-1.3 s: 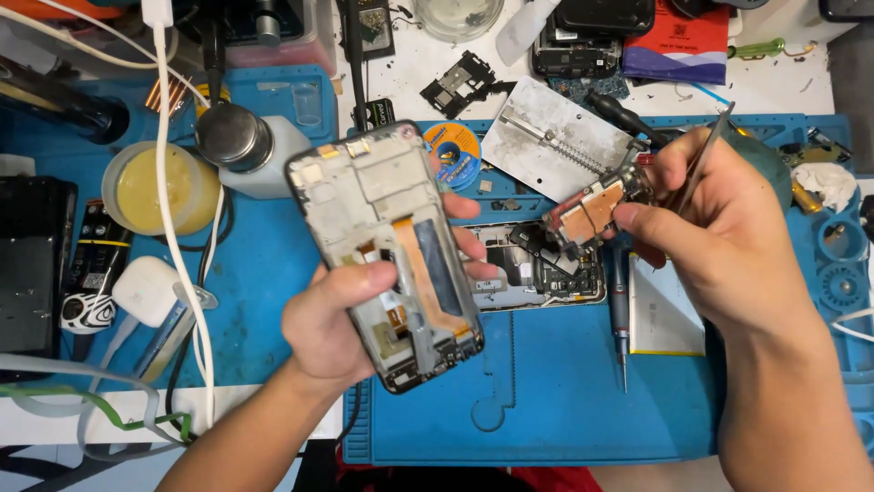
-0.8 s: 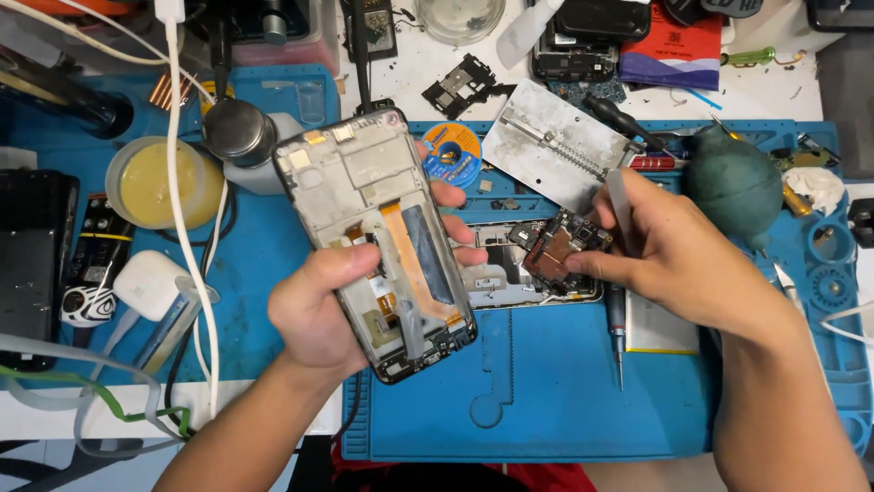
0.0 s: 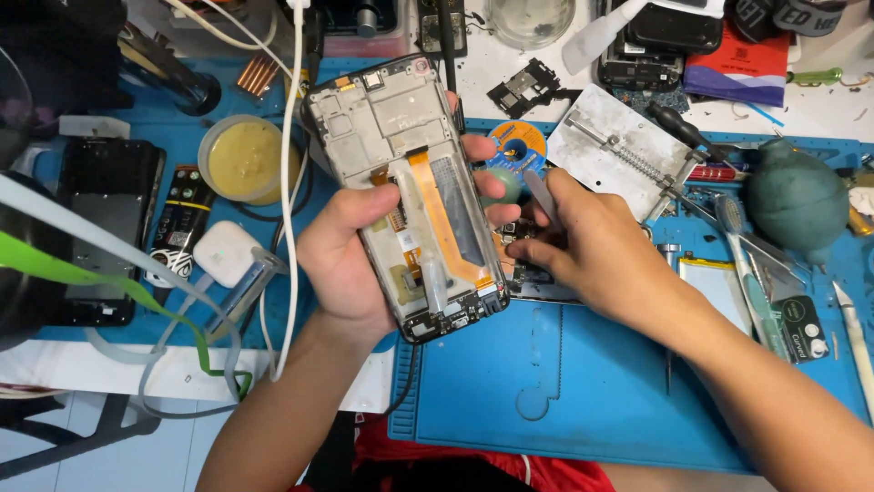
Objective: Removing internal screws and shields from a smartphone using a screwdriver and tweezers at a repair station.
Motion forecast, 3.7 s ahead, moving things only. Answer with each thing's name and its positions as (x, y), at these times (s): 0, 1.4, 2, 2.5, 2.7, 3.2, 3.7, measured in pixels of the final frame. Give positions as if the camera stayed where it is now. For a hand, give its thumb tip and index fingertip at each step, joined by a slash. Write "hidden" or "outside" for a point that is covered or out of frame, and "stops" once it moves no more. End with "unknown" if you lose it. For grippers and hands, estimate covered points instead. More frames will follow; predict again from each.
opened smartphone frame with orange flex cable: (407, 200) (549, 290) (533, 275) (542, 278) (537, 269) (533, 263) (531, 259)
metal tweezers: (545, 201) (714, 113) (727, 137) stops
left hand: (390, 190)/(485, 145) (567, 294)/(593, 249) (518, 260)/(560, 233) (528, 278)/(562, 245) (538, 293)/(553, 239) (550, 286)/(557, 229) (559, 271)/(556, 249)
right hand: (517, 251)/(549, 223) (726, 131)/(723, 119) (566, 284)/(564, 248) (536, 287)/(555, 266) (560, 262)/(587, 263) (568, 244)/(593, 249) (571, 255)/(589, 254)

